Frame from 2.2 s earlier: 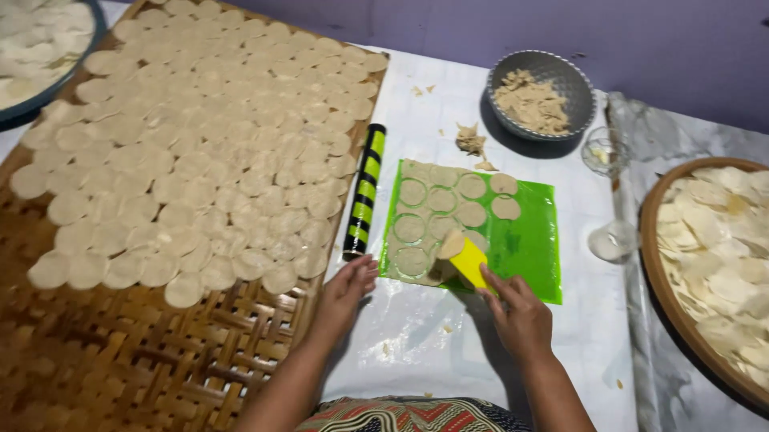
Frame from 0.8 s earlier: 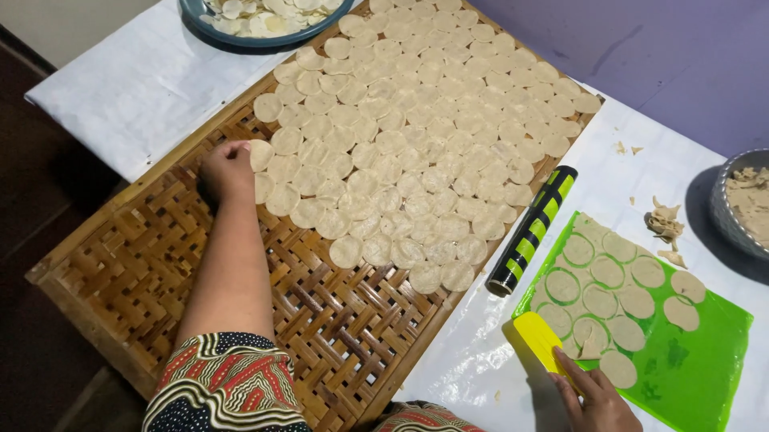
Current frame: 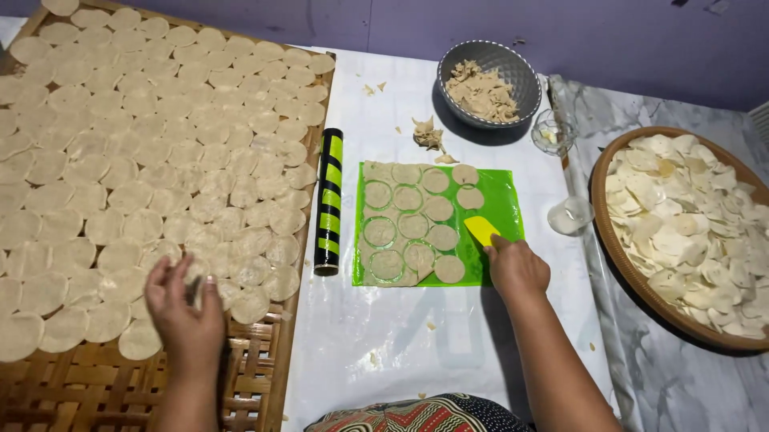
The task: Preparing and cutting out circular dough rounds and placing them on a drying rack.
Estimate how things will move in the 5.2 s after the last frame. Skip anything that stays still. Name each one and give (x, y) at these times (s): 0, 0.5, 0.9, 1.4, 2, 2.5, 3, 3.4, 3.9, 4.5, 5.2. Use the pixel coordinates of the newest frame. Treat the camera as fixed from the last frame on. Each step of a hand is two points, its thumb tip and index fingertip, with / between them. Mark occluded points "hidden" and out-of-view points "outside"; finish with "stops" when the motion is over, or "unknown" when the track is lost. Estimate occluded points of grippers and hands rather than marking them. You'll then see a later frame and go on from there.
yellow spatula: (483, 232) (483, 208) (411, 240) (355, 296) (382, 285) (472, 220) (468, 193) (443, 199) (360, 292) (355, 301) (365, 292)
dough round: (470, 198) (467, 194) (388, 223) (306, 298) (260, 318) stops
dough round: (465, 175) (465, 175) (465, 175) (465, 175) (465, 175) (465, 175) (459, 175) (427, 180) (329, 282) (327, 291) (197, 351)
left hand: (211, 285)/(193, 258) (308, 299)/(302, 273) (329, 273)/(341, 266) (285, 309)/(290, 304) (250, 333)/(234, 314) (244, 344)/(217, 321) (262, 342)/(241, 318) (296, 318)/(294, 296) (340, 306)/(328, 288) (337, 311)/(326, 300) (195, 347)/(193, 341)
right hand: (489, 250)/(496, 241) (486, 228)/(492, 216) (423, 270)/(422, 243) (381, 320)/(373, 295) (406, 313)/(401, 288) (480, 242)/(485, 228) (476, 207)/(481, 206) (452, 224)/(453, 205) (379, 314)/(372, 290) (376, 323)/(370, 301) (389, 319)/(384, 294)

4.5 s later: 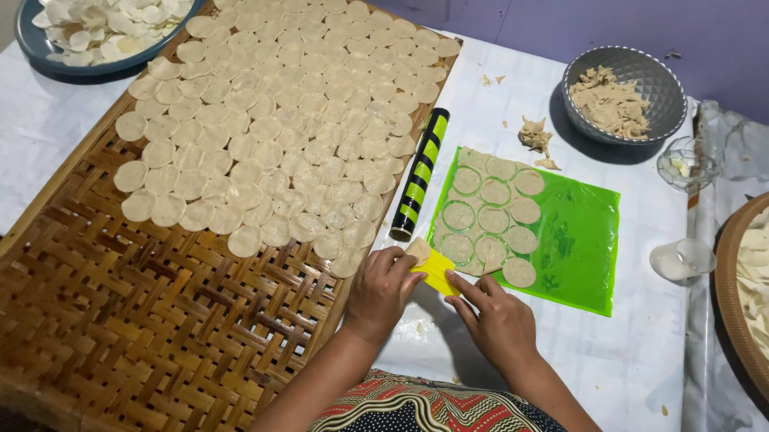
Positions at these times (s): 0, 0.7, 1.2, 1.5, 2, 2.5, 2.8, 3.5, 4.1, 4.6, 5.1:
yellow spatula: (437, 272) (447, 269) (453, 272) (461, 270) (459, 269) (565, 216) (552, 210) (455, 247) (403, 287) (418, 285) (456, 287)
dough round: (417, 252) (302, 263) (313, 274) (312, 273) (317, 275) stops
dough round: (529, 182) (529, 182) (529, 182) (529, 182) (529, 182) (529, 182) (529, 182) (427, 236) (364, 278) (324, 252) (296, 256)
left hand: (419, 274)/(412, 261) (299, 260)/(298, 255) (302, 269)/(302, 270) (301, 272)/(303, 269) (304, 273)/(305, 270) (310, 265)/(305, 264) (302, 264)/(298, 261) (371, 258)/(388, 257) (348, 284)/(350, 276) (307, 253)/(309, 245) (277, 260)/(276, 252)
right hand: (451, 298)/(451, 277) (463, 301)/(464, 277) (468, 303)/(469, 279) (476, 303)/(478, 278) (475, 301)/(477, 278) (572, 239)/(580, 230) (562, 224)/(569, 217) (474, 275)/(469, 251) (426, 310)/(422, 289) (438, 311)/(436, 288) (475, 318)/(475, 294)

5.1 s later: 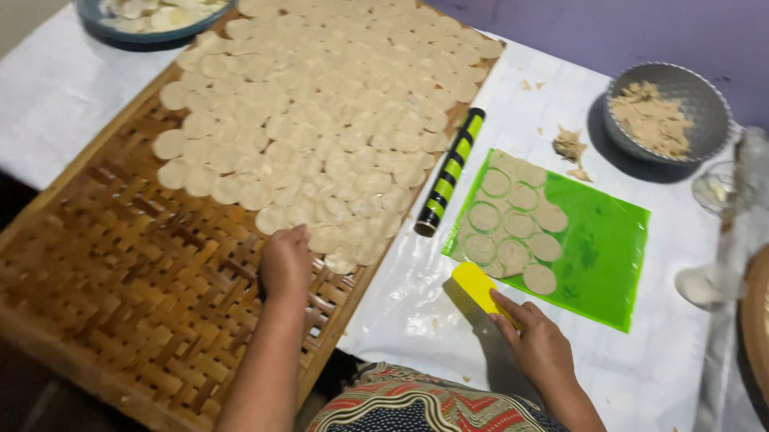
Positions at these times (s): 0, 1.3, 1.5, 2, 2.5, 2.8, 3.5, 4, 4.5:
yellow spatula: (477, 287) (507, 306) (469, 307) (458, 294) (488, 279) (583, 264) (572, 241) (530, 253) (442, 287)
dough round: (540, 278) (475, 288) (439, 290) (325, 250) (287, 238) (295, 237) stops
dough round: (550, 217) (550, 217) (550, 217) (550, 217) (550, 217) (550, 217) (561, 221) (508, 225) (407, 270)
left hand: (305, 239)/(303, 232) (451, 279)/(465, 297) (427, 285)/(430, 282) (308, 254)/(312, 247) (275, 233)/(273, 235) (279, 235)/(264, 216) (354, 239)/(351, 222) (429, 248)/(447, 255) (403, 261)/(403, 259)
right hand: (494, 319)/(495, 297) (523, 341)/(523, 314) (486, 337)/(484, 311) (478, 324)/(478, 301) (503, 313)/(507, 289) (588, 289)/(595, 277) (579, 262)/(583, 252) (541, 285)/(543, 259) (464, 312)/(460, 291)

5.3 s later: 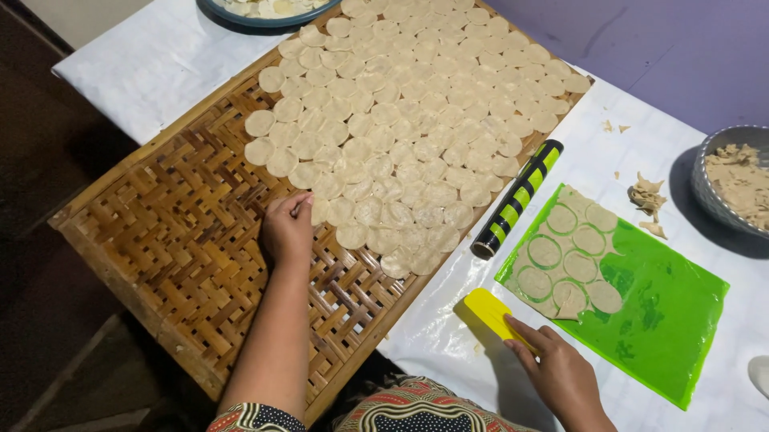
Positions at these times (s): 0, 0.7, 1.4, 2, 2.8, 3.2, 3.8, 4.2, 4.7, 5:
yellow spatula: (491, 313) (633, 352) (629, 323) (512, 326) (501, 320) (507, 318) (632, 317) (634, 290) (658, 276) (671, 312)
dough round: (604, 296) (604, 296) (614, 296) (482, 301) (299, 211) (290, 196) (295, 203) stops
small dough scrap: hidden (612, 252) (612, 252) (612, 252) (612, 252) (612, 252) (612, 252) (612, 252) (658, 253) (651, 292)
left hand: (308, 205)/(309, 201) (332, 223)/(330, 206) (460, 283)/(466, 267) (473, 289)/(476, 273) (289, 204)/(284, 183) (270, 200)/(262, 172) (275, 212)/(256, 175) (349, 234)/(336, 202) (478, 333)/(493, 305) (476, 332)/(491, 305)
right hand: (509, 345)/(508, 323) (637, 383)/(647, 373) (628, 355)/(639, 342) (531, 357)/(527, 330) (519, 354)/(519, 329) (526, 356)/(526, 330) (636, 347)/(646, 334) (633, 316)/(644, 308) (664, 300)/(656, 288) (669, 341)/(681, 331)

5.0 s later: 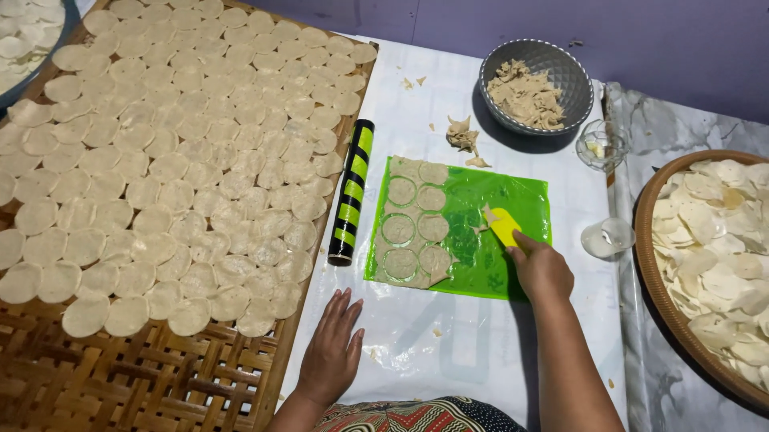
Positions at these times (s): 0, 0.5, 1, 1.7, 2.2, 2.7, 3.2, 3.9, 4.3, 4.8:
yellow spatula: (505, 227) (468, 142) (458, 266) (366, 340) (472, 297) (463, 280) (401, 312) (391, 301) (393, 299) (446, 255)
dough round: (435, 262) (435, 262) (435, 262) (435, 262) (435, 262) (438, 261) (371, 298) (80, 304) (59, 302) (33, 306)
small dough scrap: (487, 216) (458, 127) hidden hidden hidden hidden hidden hidden hidden hidden
dough trimming strip: (423, 281) (423, 281) (423, 281) (387, 308) (369, 307) (378, 305) hidden hidden hidden (374, 299)
left hand: (360, 334)/(360, 302) (361, 332)/(360, 300) (373, 329)/(374, 304) (398, 349)/(391, 310) (363, 328)/(368, 287) (354, 328)/(371, 314) (360, 300)/(371, 298) (69, 326)/(72, 317) (35, 316)/(32, 313) (36, 315)/outside
right hand: (512, 252)/(518, 238) (484, 170)/(477, 157) (467, 291)/(461, 274) (401, 336)/(399, 328) (491, 326)/(490, 309) (477, 308)/(478, 293) (442, 341)/(420, 316) (431, 323)/(414, 305) (435, 321)/(418, 304) (469, 290)/(469, 268)

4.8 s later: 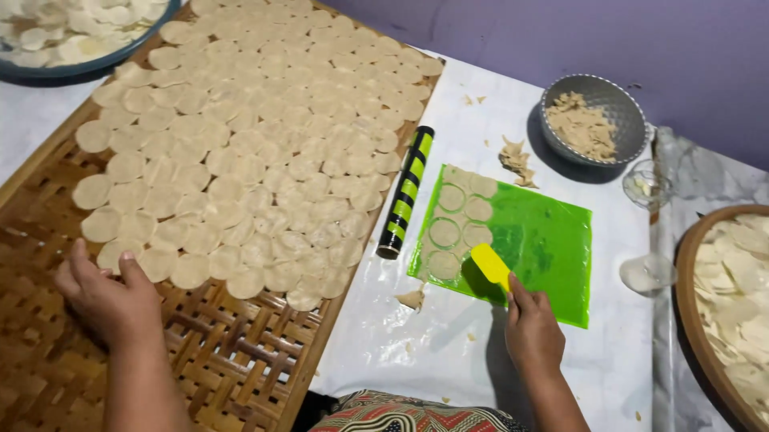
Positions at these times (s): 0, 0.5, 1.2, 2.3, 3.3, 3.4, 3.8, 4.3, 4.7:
yellow spatula: (490, 264) (506, 260) (466, 261) (430, 275) (487, 247) (499, 246) (494, 232) (488, 217) (424, 275)
dough round: (477, 236) (477, 236) (439, 249) (81, 228) (60, 215) stops
dough round: (478, 209) (478, 209) (478, 209) (478, 209) (478, 209) (478, 209) (478, 209) (475, 199) (395, 264)
left hand: (122, 260)/(78, 243) (357, 297)/(354, 272) (383, 270)/(400, 269) (63, 231)/(63, 222) (70, 216)/(11, 209) (118, 221)/(68, 204) (273, 259)/(254, 226) (376, 263)/(382, 250) (381, 262)/(385, 259)
right hand: (510, 300)/(511, 280) (535, 290)/(524, 273) (493, 291)/(485, 271) (467, 298)/(455, 283) (510, 280)/(509, 265) (519, 279)/(518, 262) (519, 255)/(508, 243) (506, 244)/(502, 229) (457, 300)/(441, 281)

